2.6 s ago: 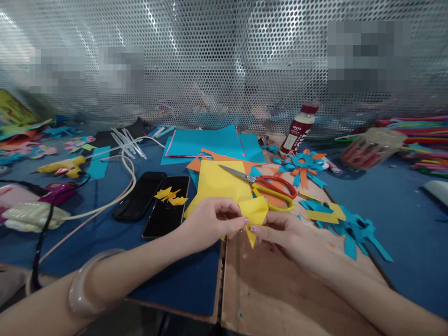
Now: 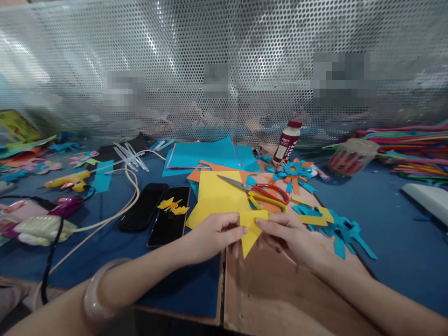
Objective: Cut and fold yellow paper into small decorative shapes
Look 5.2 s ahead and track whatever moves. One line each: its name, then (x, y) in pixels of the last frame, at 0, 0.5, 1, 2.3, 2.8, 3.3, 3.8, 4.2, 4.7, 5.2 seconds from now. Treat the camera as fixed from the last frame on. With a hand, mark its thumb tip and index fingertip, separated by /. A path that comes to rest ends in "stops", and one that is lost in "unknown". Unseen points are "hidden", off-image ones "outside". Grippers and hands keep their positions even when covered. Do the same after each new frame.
small folded yellow paper: (251, 228) (248, 228) (248, 225) (235, 212) (233, 207) (229, 213) (235, 221) (243, 225) (240, 217) (236, 210)
scissors with red and yellow handles: (255, 191) (255, 191) (255, 191) (252, 190) (240, 174) (219, 175) (230, 191) (241, 194) (234, 192) (242, 185)
left hand: (249, 230)/(244, 241) (243, 229)/(233, 237) (242, 217)/(238, 222) (237, 206)/(236, 193) (233, 201)/(231, 189) (234, 203)/(241, 197) (238, 223)/(248, 214) (239, 232)/(254, 220) (242, 220)/(248, 211) (237, 210)/(241, 195)
right hand: (258, 222)/(264, 245) (257, 230)/(266, 254) (253, 240)/(255, 256) (262, 199)/(265, 194) (255, 189)/(258, 179) (241, 193)/(237, 179) (260, 188)/(246, 181) (274, 180)/(260, 178) (236, 213)/(249, 182) (252, 209)/(258, 172)

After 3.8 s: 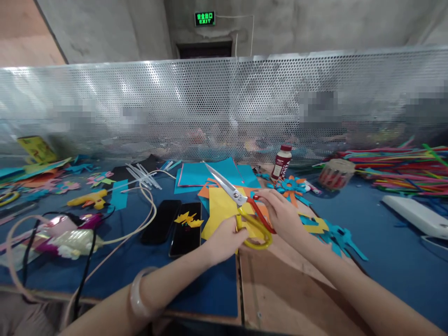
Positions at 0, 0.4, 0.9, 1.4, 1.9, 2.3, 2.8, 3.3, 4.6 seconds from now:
small folded yellow paper: (248, 229) (255, 232) (252, 225) (248, 218) (232, 181) (243, 156) (251, 166) stops
scissors with red and yellow handles: (243, 203) (251, 205) (246, 203) (251, 197) (274, 197) (261, 204) stops
left hand: (250, 229)/(257, 222) (252, 237)/(263, 227) (254, 226)/(257, 220) (250, 218)/(250, 207) (226, 185)/(226, 171) (240, 162)/(239, 151) (250, 171)/(248, 158) stops
right hand: (266, 200)/(254, 195) (275, 193)/(264, 193) (248, 221)/(256, 195) (260, 218)/(262, 188) (262, 210)/(261, 206) (255, 223)/(254, 211) (260, 221)/(255, 205) stops

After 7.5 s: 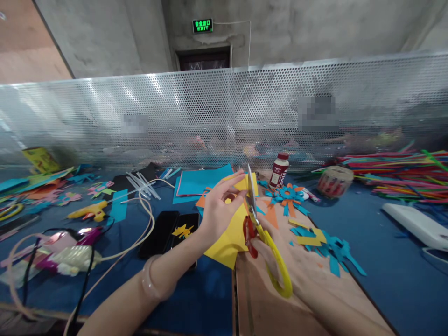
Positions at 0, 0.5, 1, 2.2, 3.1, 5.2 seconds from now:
small folded yellow paper: (245, 185) (245, 185) (245, 184) (245, 184) (243, 184) (269, 299)
scissors with red and yellow handles: hidden hidden (256, 222) (257, 223) (258, 222) (266, 208)
left hand: (246, 192)/(246, 176) (246, 193)/(246, 176) (246, 192)/(246, 175) (245, 192)/(246, 174) (246, 192)/(246, 174) (261, 280)/(268, 225)

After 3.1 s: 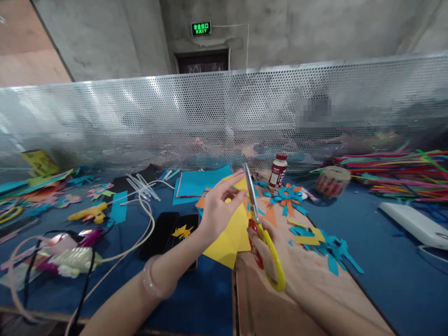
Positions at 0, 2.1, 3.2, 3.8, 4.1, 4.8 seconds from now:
small folded yellow paper: (242, 185) (266, 293) (249, 229) (243, 228) (244, 231) (244, 234)
scissors with red and yellow handles: (257, 222) (264, 208) stops
left hand: (245, 192)/(245, 175) (258, 275)/(265, 222) (246, 235)/(243, 236) (240, 228)/(238, 219) (247, 242)/(244, 226) (243, 231)/(238, 227)
right hand: (249, 231)/(255, 235) (287, 219)/(285, 221) (246, 227)/(249, 232) (250, 228)/(249, 235) (249, 233)/(252, 242) (250, 230)/(252, 234)

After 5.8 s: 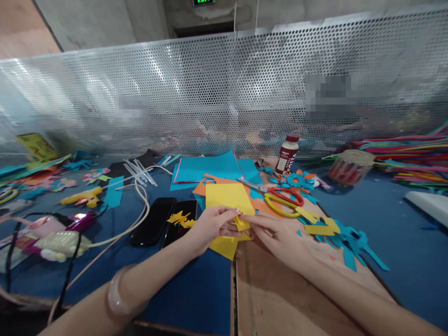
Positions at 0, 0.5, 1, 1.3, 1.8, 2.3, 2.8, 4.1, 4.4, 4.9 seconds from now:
left hand: (240, 210)/(243, 216) (242, 214)/(242, 214) (240, 213)/(242, 215) (242, 217)/(241, 213) (245, 225)/(241, 210) (242, 220)/(243, 213) (248, 226)/(245, 233) (245, 228)/(243, 231) stops
right hand: (255, 225)/(239, 217) (253, 221)/(245, 217) (250, 222)/(243, 219) (249, 223)/(244, 219) (249, 220)/(247, 223) (250, 220)/(249, 228) (249, 222)/(248, 231) (245, 222)/(246, 229) stops

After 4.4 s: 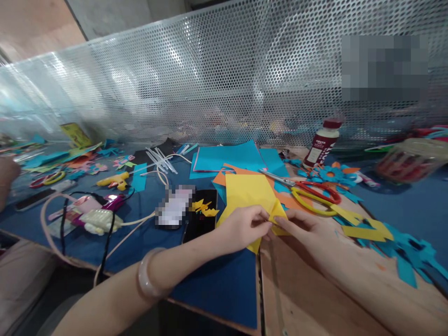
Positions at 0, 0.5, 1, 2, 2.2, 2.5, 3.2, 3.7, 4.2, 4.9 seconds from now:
small folded yellow paper: (277, 217) (276, 217) (274, 217) (266, 214) (264, 215) (265, 220) (262, 213) (263, 215) stops
left hand: (275, 225)/(272, 226) (275, 224)/(272, 226) (270, 220)/(270, 225) (256, 222)/(260, 226) (255, 224)/(259, 228) (256, 229)/(259, 232) (253, 220)/(257, 224) (255, 224)/(258, 229) stops
right hand: (275, 217)/(277, 224) (276, 217)/(276, 225) (276, 220)/(276, 225) (266, 213)/(263, 225) (265, 216)/(261, 223) (263, 223)/(265, 232) (263, 214)/(262, 221) (263, 212)/(268, 234) stops

